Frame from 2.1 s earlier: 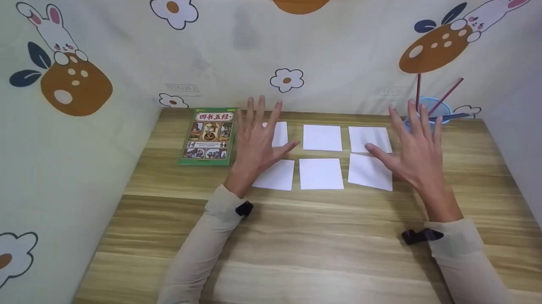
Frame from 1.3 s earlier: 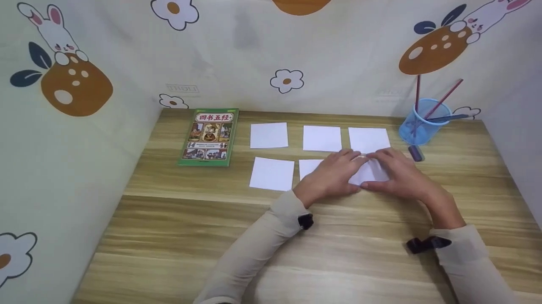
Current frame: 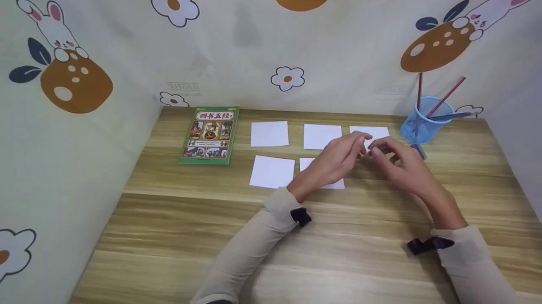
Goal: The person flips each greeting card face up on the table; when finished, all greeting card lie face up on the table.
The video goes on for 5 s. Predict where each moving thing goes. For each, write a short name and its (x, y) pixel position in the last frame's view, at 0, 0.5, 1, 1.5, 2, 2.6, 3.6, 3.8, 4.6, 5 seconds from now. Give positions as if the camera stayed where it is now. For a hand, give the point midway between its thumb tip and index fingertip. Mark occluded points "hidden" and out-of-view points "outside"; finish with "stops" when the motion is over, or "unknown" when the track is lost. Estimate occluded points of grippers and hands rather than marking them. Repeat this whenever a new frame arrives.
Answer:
sunflower greeting card: (373, 153) (372, 167) (370, 169) (374, 168) stops
pink carnation greeting card: (322, 173) (322, 173) (322, 173) (322, 173) (320, 169) (320, 169) (323, 172) (322, 165) (320, 159) (324, 165)
left hand: (366, 143) (357, 148) (346, 166) (326, 170) (310, 176) (312, 177) (318, 163) (322, 149) (309, 149) (307, 159)
right hand: (368, 153) (373, 159) (367, 166) (370, 167) (358, 161) (338, 164) (323, 174) (322, 167) (322, 151) (328, 157)

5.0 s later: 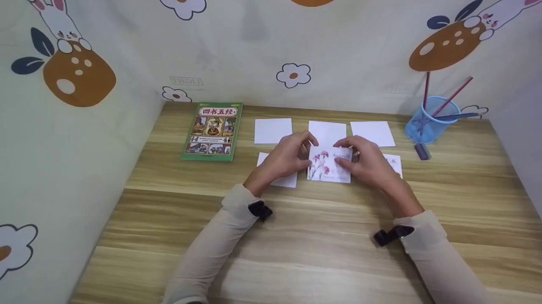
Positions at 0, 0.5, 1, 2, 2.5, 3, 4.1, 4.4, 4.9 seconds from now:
left hand: (311, 157) (310, 162) (308, 167) (266, 170) (266, 173) (271, 145) (270, 164) (269, 162) (273, 170)
right hand: (333, 156) (331, 163) (331, 163) (273, 181) (273, 181) (269, 161) (282, 167) (276, 178) (276, 179)

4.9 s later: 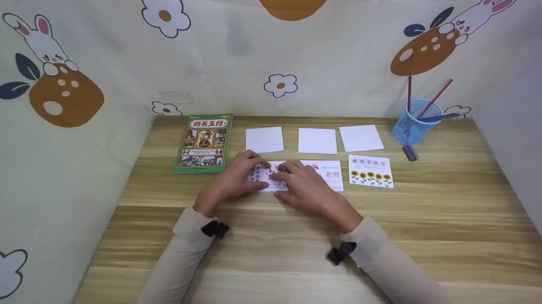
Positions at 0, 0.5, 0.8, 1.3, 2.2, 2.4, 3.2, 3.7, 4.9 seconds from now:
calligraphy card reading 桃李满天下: (362, 139) (362, 139) (362, 139) (362, 139) (364, 138) (365, 138) (372, 126) (367, 138) (368, 141)
left hand: (265, 179) (272, 170) (297, 168) (342, 149) (352, 149) (354, 143) (359, 142) (354, 146) (359, 173)
right hand: (269, 188) (288, 173) (337, 154) (363, 150) (364, 153) (365, 153) (379, 131) (372, 144) (369, 150)

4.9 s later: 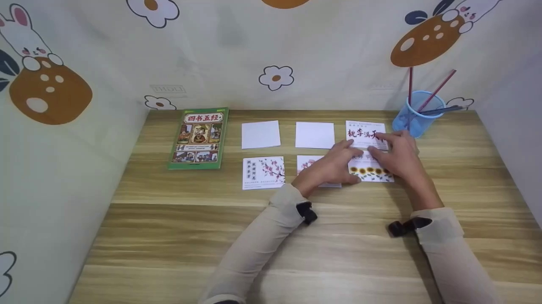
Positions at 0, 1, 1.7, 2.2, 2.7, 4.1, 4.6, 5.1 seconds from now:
calligraphy card reading 老师您辛苦了: (315, 135) (314, 135) (313, 137) (313, 137) (314, 137) (314, 132) (322, 118) (313, 124)
left hand: (358, 168) (300, 143) (300, 149) (294, 148) (305, 150) (301, 126) (307, 133) (297, 136)
right hand: (368, 144) (304, 151) (303, 154) (306, 148) (310, 148) (316, 145) (318, 140) (327, 125)

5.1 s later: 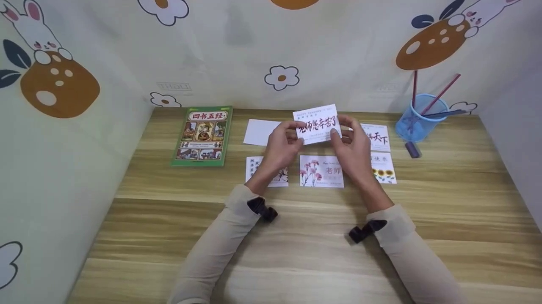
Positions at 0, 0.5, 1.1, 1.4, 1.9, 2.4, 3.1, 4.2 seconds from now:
calligraphy card reading 老师您辛苦了: (318, 124) (319, 132) (318, 135) stops
calligraphy card reading 师恩难忘: (263, 133) (263, 133) (263, 133) (263, 133) (263, 133) (265, 133) (273, 128) (279, 126)
left hand: (301, 135) (304, 139) (309, 149) (309, 152) (268, 141) (254, 147) (260, 137) (269, 152)
right hand: (330, 126) (324, 143) (322, 147) (322, 148) (314, 143) (261, 157) (263, 154) (284, 136)

